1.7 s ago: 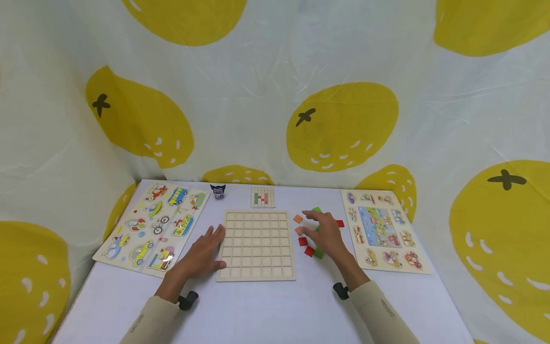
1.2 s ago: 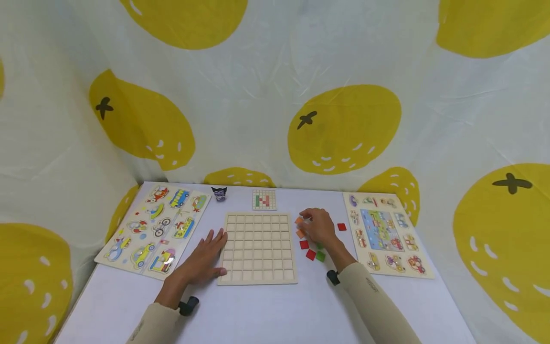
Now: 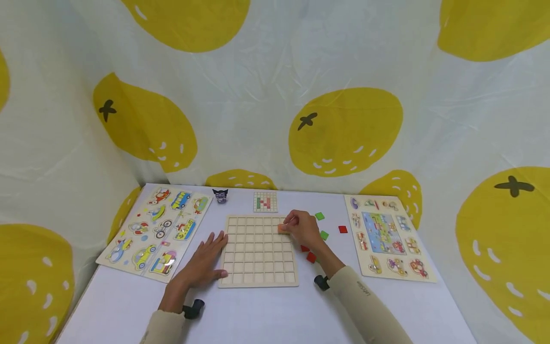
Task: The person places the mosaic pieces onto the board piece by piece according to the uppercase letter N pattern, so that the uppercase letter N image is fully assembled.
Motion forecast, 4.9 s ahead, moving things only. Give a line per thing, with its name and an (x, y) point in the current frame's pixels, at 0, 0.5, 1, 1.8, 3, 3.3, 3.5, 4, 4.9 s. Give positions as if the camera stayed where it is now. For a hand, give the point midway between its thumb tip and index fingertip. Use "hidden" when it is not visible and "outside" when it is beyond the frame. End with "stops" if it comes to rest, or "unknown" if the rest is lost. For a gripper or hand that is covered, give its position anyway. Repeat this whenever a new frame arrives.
orange square tile: (282, 228) (271, 235) stops
orange square tile: hidden hidden hidden (302, 236) (292, 238) (281, 243) (275, 245) (269, 246) (268, 246)
right hand: (288, 227) (278, 236) (277, 236) (308, 236) (298, 238) (288, 243) (281, 245) (275, 246) (291, 240)

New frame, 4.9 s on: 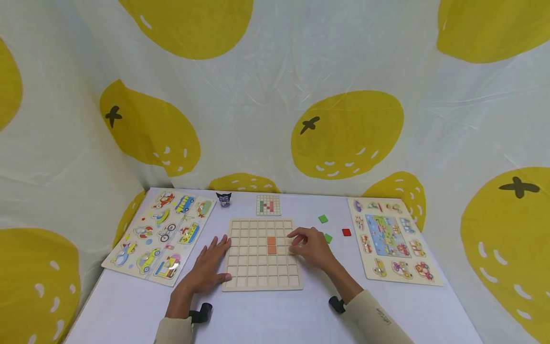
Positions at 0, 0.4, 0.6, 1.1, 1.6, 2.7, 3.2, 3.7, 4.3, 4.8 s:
orange square tile: (318, 244) (318, 244) (318, 243) (318, 243) (305, 243) (271, 258) stops
right hand: (295, 243) (318, 238) (323, 240) (322, 243) (311, 242) (279, 259) (286, 256) (312, 250) (311, 256) (307, 249)

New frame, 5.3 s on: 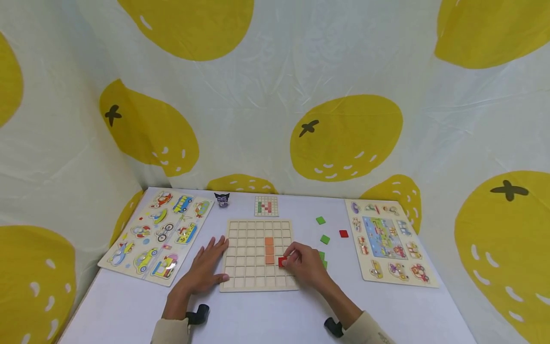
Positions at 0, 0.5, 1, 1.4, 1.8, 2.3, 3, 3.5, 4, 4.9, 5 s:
red square tile: (283, 261) (271, 268) stops
red square tile: (313, 264) (313, 264) (313, 264) (313, 264) (313, 264) (314, 264) (305, 261) (279, 263) (269, 261) (261, 260) (260, 260)
right hand: (289, 261) (278, 268) (276, 271) (279, 269) (297, 261) (316, 265) (311, 262) (286, 262) (276, 262) (267, 260) (267, 260)

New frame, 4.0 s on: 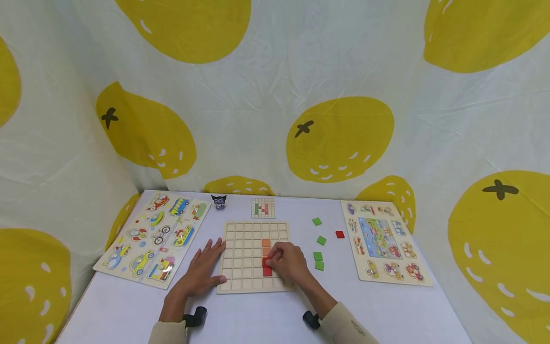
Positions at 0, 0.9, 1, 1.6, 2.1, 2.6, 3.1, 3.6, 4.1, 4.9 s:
red square tile: (339, 234) (339, 234) (339, 234) (339, 234) (339, 234) (339, 234) (340, 235) (340, 235) (327, 235) (272, 257)
right hand: (273, 262) (264, 261) (264, 261) (265, 261) (296, 248) (330, 238) (345, 236) (343, 239) (333, 237) (278, 258)

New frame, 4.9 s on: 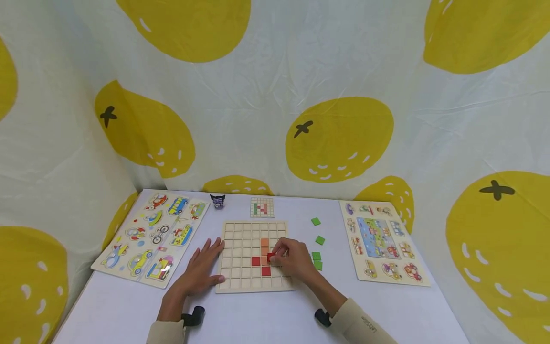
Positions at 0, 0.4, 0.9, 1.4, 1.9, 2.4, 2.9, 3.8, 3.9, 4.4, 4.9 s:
red square tile: (271, 256) (258, 257) (251, 255) (246, 252) stops
green square tile: (315, 222) (315, 222) (315, 222) (315, 222) (315, 222) (315, 222) (316, 221) (316, 221) (317, 221) (312, 226) (291, 233)
right hand: (277, 257) (264, 259) (256, 255) (251, 252) (252, 253) (273, 237) (303, 225) (322, 221) (321, 222) (319, 226) (297, 233)

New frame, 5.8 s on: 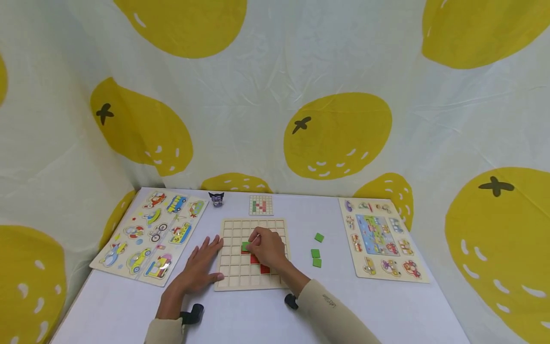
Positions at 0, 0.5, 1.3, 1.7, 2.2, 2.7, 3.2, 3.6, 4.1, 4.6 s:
green square tile: (319, 237) (319, 237) (319, 237) (319, 237) (319, 237) (319, 237) (318, 236) (316, 235) (315, 235) (304, 235)
right hand: (253, 246) (250, 244) (243, 241) (246, 242) (276, 236) (310, 235) (325, 235) (322, 238) (321, 236) (311, 235)

